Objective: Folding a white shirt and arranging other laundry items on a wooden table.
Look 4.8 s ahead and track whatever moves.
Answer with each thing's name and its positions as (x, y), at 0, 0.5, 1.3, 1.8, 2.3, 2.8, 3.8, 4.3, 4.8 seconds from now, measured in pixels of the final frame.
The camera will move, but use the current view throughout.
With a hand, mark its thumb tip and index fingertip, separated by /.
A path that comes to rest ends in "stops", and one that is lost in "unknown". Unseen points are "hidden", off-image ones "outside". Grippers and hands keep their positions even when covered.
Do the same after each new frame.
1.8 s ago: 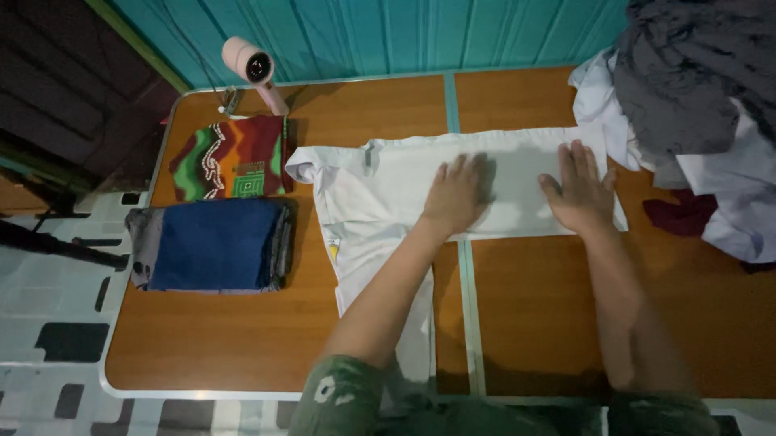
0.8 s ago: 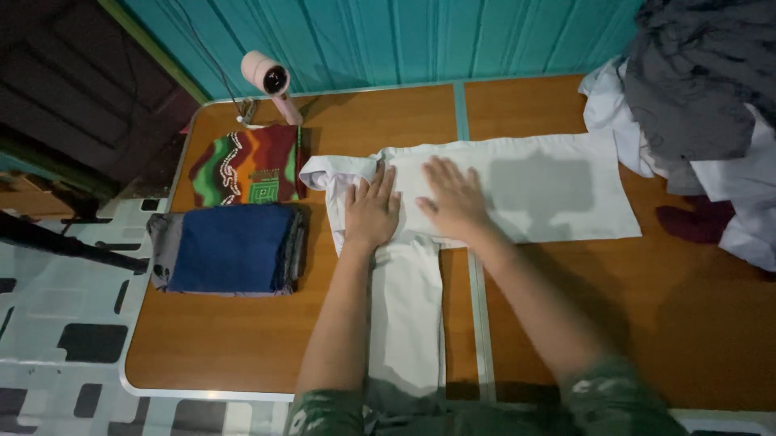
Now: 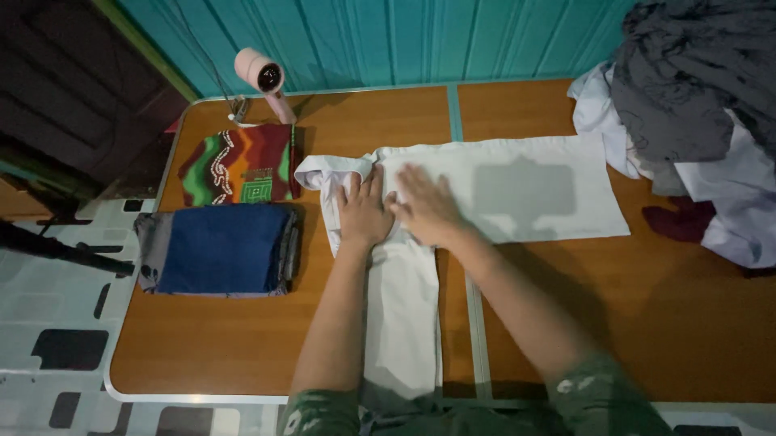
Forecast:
white long-sleeved shirt: (444, 213) (444, 213) (444, 213) (444, 213) (444, 213) (442, 211) (462, 203) stops
left hand: (393, 195)/(375, 166) (395, 191)/(376, 165) (389, 190)/(376, 161) (391, 194)/(374, 164) (383, 203)/(382, 183) (379, 232)/(382, 224) (369, 216)/(366, 221) (371, 200)/(356, 197) (373, 193)/(355, 185)
right hand: (402, 205)/(407, 171) (541, 178)/(565, 149) (547, 177)/(570, 150) (419, 212)/(421, 176) (514, 226)/(516, 182) (420, 358)/(369, 341) (517, 194)/(512, 171) (575, 171)/(590, 165) (574, 172)/(606, 162)

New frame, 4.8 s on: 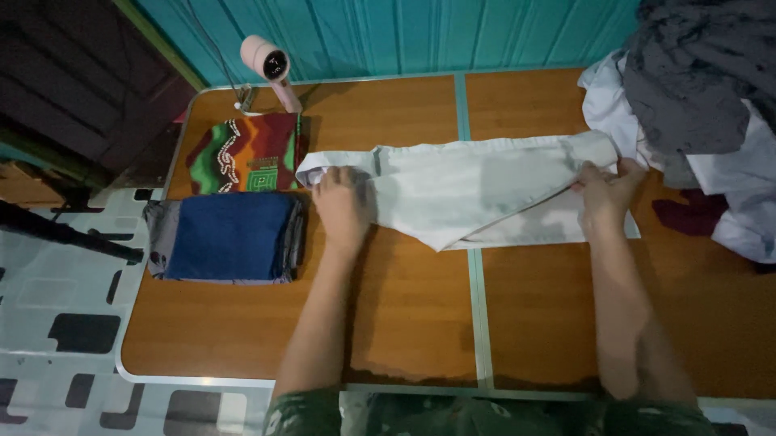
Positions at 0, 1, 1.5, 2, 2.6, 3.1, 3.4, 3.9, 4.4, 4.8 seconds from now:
left hand: (380, 184)/(363, 175) (455, 230)/(440, 212) (447, 243)/(443, 207) (459, 251)/(450, 202) (432, 209)/(424, 175) (460, 244)/(421, 176) (450, 241)/(420, 175) (461, 244)/(417, 176) (456, 239)/(415, 176) (514, 212)/(500, 172)
right hand: (587, 166)/(620, 156) (580, 171)/(619, 155) (585, 175)/(626, 158) (594, 179)/(633, 157) (427, 197)/(435, 163) (516, 182)/(534, 148) (423, 219)/(427, 180) (498, 180)/(527, 150) (492, 192)/(507, 158) (519, 179)/(533, 151)

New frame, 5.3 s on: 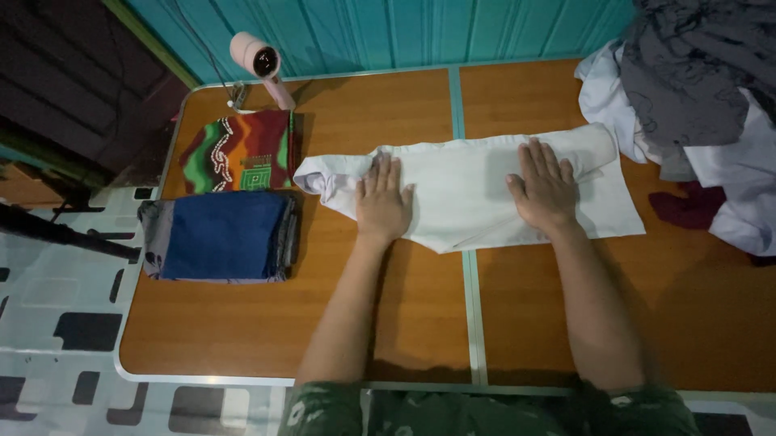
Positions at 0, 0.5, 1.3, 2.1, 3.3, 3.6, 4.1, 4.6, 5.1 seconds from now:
left hand: (415, 187)/(398, 158) (412, 190)/(395, 159) (438, 219)/(413, 164) (497, 205)/(490, 167) (423, 186)/(416, 158) (423, 186)/(415, 158) (404, 174)/(397, 164) (350, 159)/(321, 169) (333, 161)/(335, 164)
right hand: (511, 175)/(527, 145) (417, 215)/(417, 180) (419, 204)/(424, 167) (511, 176)/(525, 141) (512, 177)/(533, 143) (434, 215)/(436, 177) (504, 174)/(521, 141) stops

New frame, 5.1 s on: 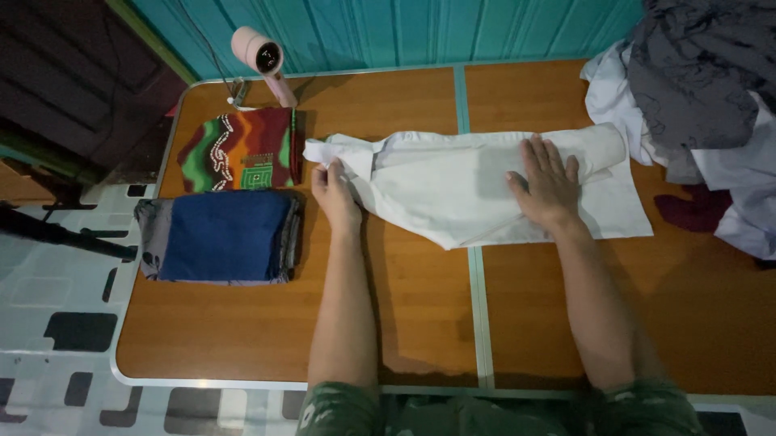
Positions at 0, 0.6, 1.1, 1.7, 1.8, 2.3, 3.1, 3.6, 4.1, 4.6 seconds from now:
left hand: (334, 159)/(336, 163) (356, 160)/(323, 154) (488, 241)/(453, 166) (472, 210)/(451, 165) (461, 200)/(452, 164) (428, 189)/(415, 158) (418, 189)/(399, 159) (418, 177)/(403, 168) (392, 185)/(381, 179) (388, 187)/(372, 187)
right hand: (508, 174)/(526, 142) (508, 175)/(525, 141) (488, 188)/(498, 152) (520, 172)/(540, 140) (497, 178)/(516, 144) (510, 178)/(528, 144) (493, 188)/(510, 153) (518, 178)/(537, 144) stops

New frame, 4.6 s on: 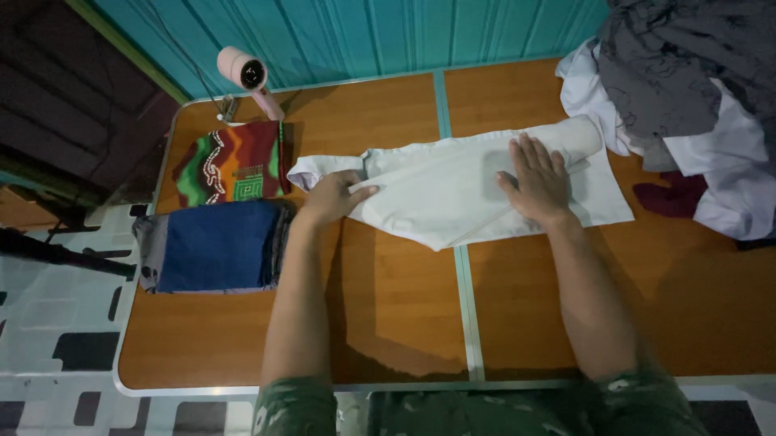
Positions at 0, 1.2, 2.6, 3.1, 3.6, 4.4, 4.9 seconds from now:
left hand: (375, 190)/(360, 192) (394, 184)/(377, 167) (439, 204)/(423, 167) (456, 220)/(420, 168) (459, 242)/(421, 169) (456, 242)/(421, 170) (465, 243)/(417, 169)
right hand: (498, 175)/(515, 141) (498, 175)/(515, 140) (481, 177)/(501, 142) (494, 172)/(512, 138) (436, 209)/(440, 171) (430, 214)/(433, 175) (497, 171)/(519, 138)

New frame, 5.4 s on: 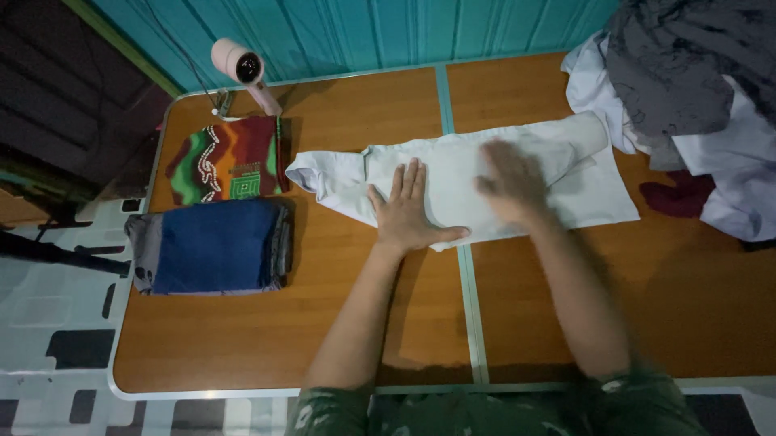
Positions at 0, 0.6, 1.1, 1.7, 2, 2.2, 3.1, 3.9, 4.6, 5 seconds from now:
left hand: (465, 242)/(416, 167) (494, 196)/(486, 162) (407, 190)/(391, 161) (403, 190)/(390, 160) (405, 190)/(390, 160) (405, 190)/(392, 161) (404, 190)/(389, 161) (403, 190)/(388, 160) (506, 188)/(495, 151) (433, 186)/(422, 153)
right hand: (474, 179)/(487, 144) (504, 168)/(522, 135) (497, 171)/(517, 138) (495, 175)/(512, 140) (482, 172)/(501, 139) (419, 206)/(416, 174) (446, 199)/(448, 163) (462, 189)/(465, 155) (514, 166)/(527, 133) (511, 167)/(527, 134)

